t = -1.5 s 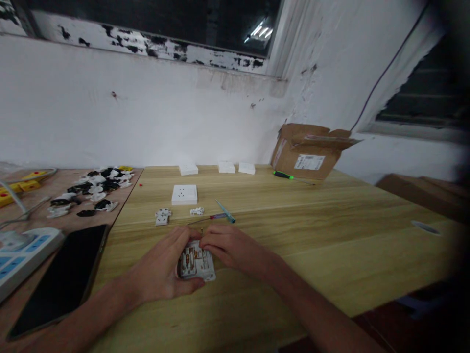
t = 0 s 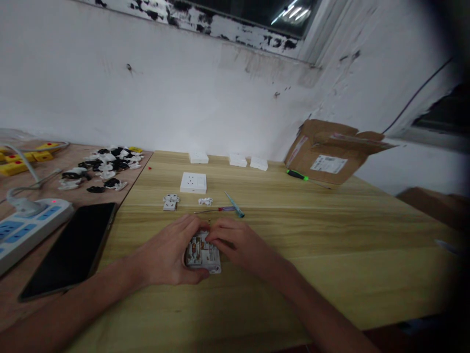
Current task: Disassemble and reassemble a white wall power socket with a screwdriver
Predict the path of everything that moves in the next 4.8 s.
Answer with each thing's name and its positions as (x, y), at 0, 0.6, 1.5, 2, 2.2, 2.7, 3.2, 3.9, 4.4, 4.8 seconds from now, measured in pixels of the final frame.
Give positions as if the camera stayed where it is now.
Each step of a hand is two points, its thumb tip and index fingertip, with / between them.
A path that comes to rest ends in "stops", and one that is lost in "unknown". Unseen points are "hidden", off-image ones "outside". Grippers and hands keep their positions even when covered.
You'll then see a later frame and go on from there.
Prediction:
screwdriver with red and purple handle: (220, 210) (220, 210) (220, 210) (220, 210) (220, 210) (220, 210) (220, 210) (220, 210) (237, 198) (206, 234)
left hand: (204, 271)/(212, 234) (205, 274)/(212, 232) (182, 251)/(190, 235) (186, 266)/(202, 248) (188, 266)/(201, 248) (195, 246)/(201, 219) (182, 223)/(183, 203) (190, 286)/(204, 231) (188, 276)/(196, 234) (189, 275)/(197, 242)
right hand: (211, 243)/(206, 247) (241, 220)/(226, 221) (213, 223)/(213, 225) (215, 217)/(213, 223) (216, 218)/(214, 225) (217, 223)/(216, 227) (220, 220)/(216, 222) (239, 213)/(236, 200) (254, 193)/(248, 191) (224, 220)/(219, 219)

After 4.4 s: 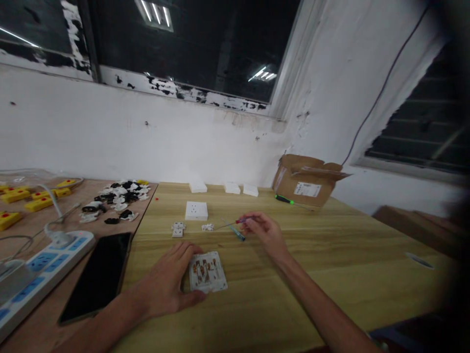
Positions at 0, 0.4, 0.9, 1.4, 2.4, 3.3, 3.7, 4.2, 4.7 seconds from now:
screwdriver with red and purple handle: (235, 223) (218, 247) (208, 247) (201, 249) (204, 252) (205, 247) (195, 255) (188, 252) (199, 251)
left hand: (200, 295)/(204, 256) (201, 294)/(205, 263) (199, 294)/(205, 263) (200, 295)/(205, 254) (208, 289)/(210, 252) (205, 285)/(209, 253) (205, 285)/(207, 252) stops
right hand: (247, 219)/(243, 217) (227, 241)/(224, 240) (218, 240)/(213, 241) (198, 242)/(212, 241) (209, 241)/(212, 243) (214, 243)/(220, 242) (212, 249)/(217, 250) (206, 255)/(220, 256) (208, 254)/(222, 255)

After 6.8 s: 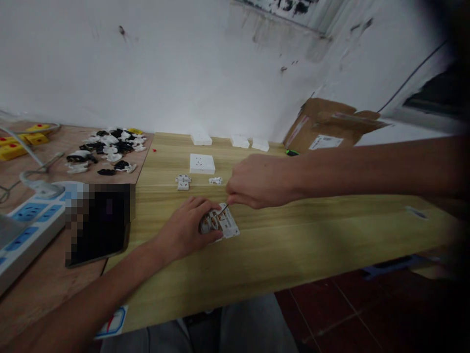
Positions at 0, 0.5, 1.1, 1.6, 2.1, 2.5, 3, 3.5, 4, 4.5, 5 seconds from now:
screwdriver with red and purple handle: (225, 207) (219, 206) (226, 201) (221, 210) (213, 211) (213, 210) (204, 210) (202, 208) (199, 210) (196, 212) (203, 213)
left hand: (219, 234)/(221, 211) (219, 235)/(219, 210) (218, 235)/(217, 207) (219, 244)/(220, 206) (214, 242)/(219, 211) (214, 241)/(219, 211) (215, 240)/(219, 207) (216, 242)/(217, 204) (218, 242)/(216, 207) (217, 240)/(216, 207) (205, 218)/(209, 220)
right hand: (232, 200)/(243, 195) (222, 191)/(238, 192) (238, 200)/(251, 202) (234, 202)/(251, 202) (223, 208)/(237, 207) (220, 207)/(239, 205) (220, 198)/(228, 201) (200, 192)/(211, 188) (221, 201)/(225, 207) (209, 205)/(220, 206) (221, 211)/(228, 210)

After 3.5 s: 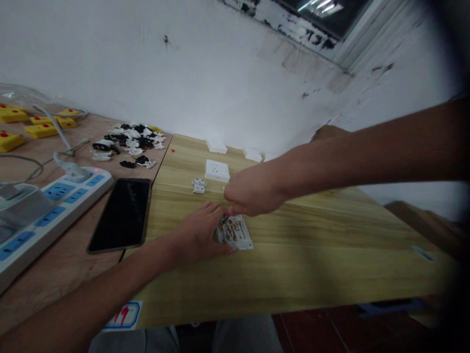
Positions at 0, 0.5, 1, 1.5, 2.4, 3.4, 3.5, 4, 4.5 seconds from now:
white socket base with brass contacts: (234, 232) (233, 233) (230, 236) (235, 237) (244, 237) (239, 234) stops
screwdriver with red and purple handle: (226, 215) (222, 215) (218, 216) (232, 221) (278, 209) (270, 207) stops
left hand: (231, 251)/(235, 213) (232, 251)/(234, 215) (232, 249)/(234, 216) (223, 224)/(226, 227) (234, 241)/(236, 222) (229, 253)/(235, 221) (229, 254)/(234, 221) (230, 250)/(237, 221) (232, 251)/(235, 223)
right hand: (222, 198)/(234, 195) (242, 210)/(246, 216) (232, 212)/(240, 215) (242, 220)/(248, 221) (271, 212)/(267, 214) (251, 211)/(250, 214) (251, 211)/(250, 214) (255, 226)/(256, 229) (248, 230)/(251, 237)

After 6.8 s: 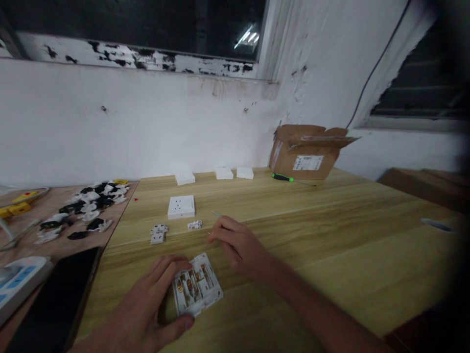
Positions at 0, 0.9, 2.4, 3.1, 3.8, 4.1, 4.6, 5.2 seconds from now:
narrow white plastic socket insert: (195, 226) (196, 227) (203, 248) (206, 268) (203, 274) (203, 274) (201, 276) (209, 281)
right hand: (223, 241)/(208, 245) (208, 229)/(190, 220) (207, 259)/(200, 239) (211, 284)/(201, 256) (209, 282)/(195, 266) (208, 282)/(197, 270) (204, 281)/(196, 276) (225, 268)/(207, 265)

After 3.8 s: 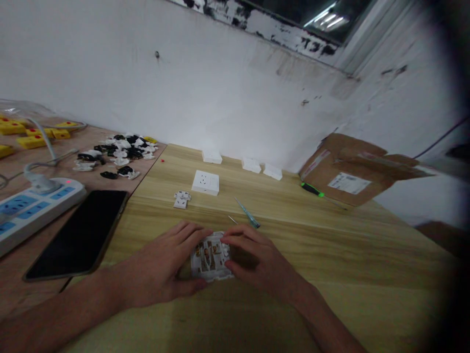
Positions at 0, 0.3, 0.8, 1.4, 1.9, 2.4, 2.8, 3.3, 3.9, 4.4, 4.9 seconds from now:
white socket base with brass contacts: (211, 257) (212, 256) (210, 257) (215, 258) (215, 263) (217, 264) (218, 263) (218, 263) (219, 263) (208, 264) (203, 261)
narrow white plastic socket insert: (225, 252) (224, 252) (222, 253) (231, 261) (231, 261) (231, 261) (231, 261) (231, 261) (231, 261) hidden hidden
square white plastic socket insert with holes: (182, 199) (182, 199) (182, 199) (182, 199) (182, 199) (182, 199) (182, 199) (201, 243) (201, 254) (199, 256) (199, 252)
left hand: (203, 282)/(220, 238) (204, 280)/(220, 235) (203, 279)/(220, 236) (198, 274)/(224, 240) (200, 269)/(230, 252) (206, 274)/(233, 254) (187, 203)/(190, 180) (209, 263)/(219, 236) (214, 273)/(223, 246) (213, 279)/(220, 238) (208, 291)/(212, 222)
right hand: (229, 261)/(220, 242) (228, 261)/(221, 247) (225, 259)/(218, 251) (250, 255)/(233, 245) (243, 265)/(232, 250) (241, 266)/(230, 252) (251, 260)/(234, 248) (255, 253)/(242, 243) (252, 261)/(237, 249) (225, 285)/(209, 263) (220, 279)/(197, 261)

